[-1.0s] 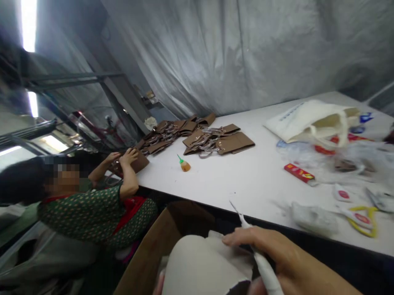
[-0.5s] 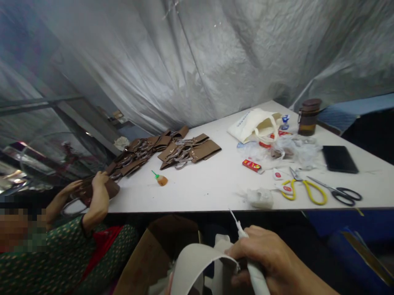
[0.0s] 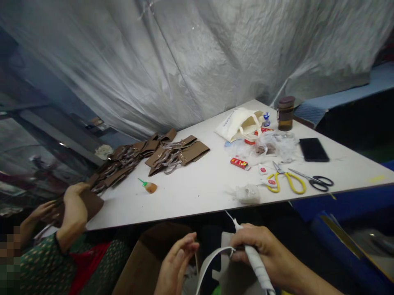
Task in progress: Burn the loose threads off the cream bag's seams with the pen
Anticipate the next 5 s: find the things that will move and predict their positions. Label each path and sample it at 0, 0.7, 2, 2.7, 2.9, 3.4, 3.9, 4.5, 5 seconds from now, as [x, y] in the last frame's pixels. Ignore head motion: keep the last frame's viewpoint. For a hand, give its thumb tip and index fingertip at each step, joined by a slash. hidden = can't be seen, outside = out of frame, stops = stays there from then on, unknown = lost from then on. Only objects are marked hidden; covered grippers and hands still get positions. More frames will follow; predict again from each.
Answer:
white thread-burning pen: [254, 259] [258, 235] [259, 200] [265, 195] [266, 197] [260, 202] [273, 195] [261, 197] [262, 198]
cream leather bag: [220, 275] [241, 245] [249, 230] [253, 235] [255, 237] [259, 241] [247, 235] stops
right hand: [231, 255]/[234, 261] [243, 225]/[239, 225] [245, 194]/[246, 195] [252, 195]/[254, 209] [252, 198]/[255, 213] [248, 202]/[255, 215] [256, 193]/[255, 198] [246, 192]/[247, 194] [248, 197]/[249, 209]

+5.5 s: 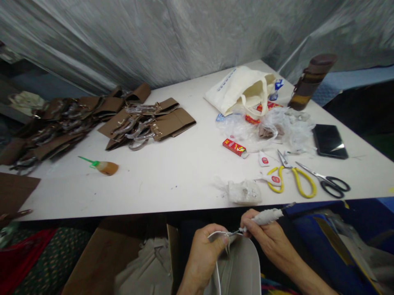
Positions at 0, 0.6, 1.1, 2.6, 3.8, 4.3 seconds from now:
white thread-burning pen: [265, 218] [276, 282] outside outside [216, 286] [217, 284]
cream leather bag: [238, 265] [237, 274] outside outside [180, 284] [180, 285]
left hand: [230, 237]/[228, 238] [229, 242]/[225, 244] [226, 251]/[223, 254] outside [140, 282]/[140, 272] [146, 281]/[141, 273]
right hand: [245, 218]/[245, 233] [244, 268]/[241, 265] [268, 284]/[247, 259] outside [218, 276]/[209, 283] [225, 282]/[202, 278]

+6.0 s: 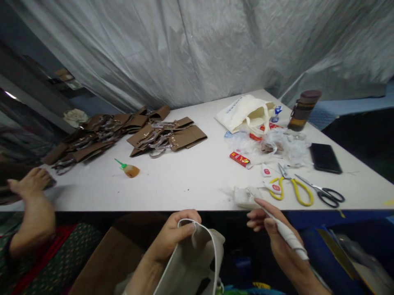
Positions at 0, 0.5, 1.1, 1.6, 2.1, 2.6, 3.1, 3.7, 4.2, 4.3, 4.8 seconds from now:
white thread-burning pen: [285, 233] [276, 212] [268, 211] [273, 205] [269, 202] [279, 223] [276, 214] [277, 213] [271, 208] [270, 208] [260, 197]
cream leather bag: [194, 262] [236, 246] [239, 243] [241, 246] [244, 250] [242, 247] [235, 243] [232, 242] [231, 242] [231, 242] [235, 245]
left hand: [199, 224]/[198, 228] [237, 220]/[232, 221] [238, 218]/[237, 220] [241, 222]/[239, 224] [244, 226]/[243, 229] [240, 223]/[239, 226] [234, 212]/[231, 215] [233, 209]/[230, 211] [233, 210]/[230, 212] [233, 210]/[231, 212] [235, 212]/[232, 214]
right hand: [265, 217]/[257, 203] [257, 205]/[255, 202] [251, 202]/[249, 202] [257, 202]/[253, 213] [254, 202]/[254, 218] [258, 216]/[253, 226] [255, 202]/[252, 204] [253, 202]/[250, 205] [251, 204]/[247, 211] [251, 204]/[246, 211] [245, 196]/[245, 210]

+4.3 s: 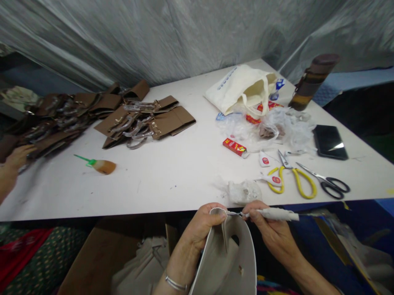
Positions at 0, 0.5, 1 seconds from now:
white thread-burning pen: [275, 215] [262, 199] [266, 279]
cream leather bag: [227, 256] [231, 260] [229, 271]
left hand: [228, 216]/[225, 214] [231, 219]/[226, 217] [224, 222]/[220, 221]
right hand: [251, 210]/[245, 218] [243, 200]/[242, 215] [239, 248]/[236, 245]

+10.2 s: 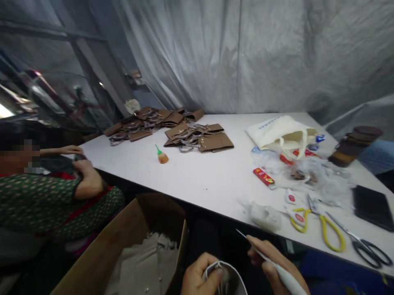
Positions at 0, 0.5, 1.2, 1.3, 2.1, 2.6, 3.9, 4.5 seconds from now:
white thread-burning pen: [283, 275] [297, 236] [285, 231] [289, 231] [287, 235] [297, 255] [290, 231] [273, 231]
cream leather bag: [228, 280] [248, 260] [249, 264] [248, 267] [258, 282] [257, 281] [238, 269] [239, 273]
left hand: [222, 270]/[221, 273] [244, 247]/[243, 255] [246, 246]/[245, 251] [247, 248]/[247, 252] [258, 261]/[260, 265] [257, 265]/[259, 268] [240, 239]/[234, 243] [240, 242]/[235, 245]
right hand: [268, 257]/[253, 239] [275, 221]/[272, 220] [266, 216]/[265, 217] [271, 219]/[268, 218] [269, 231]/[269, 251] [272, 243]/[273, 264] [270, 216]/[267, 218] [255, 226]/[252, 241]

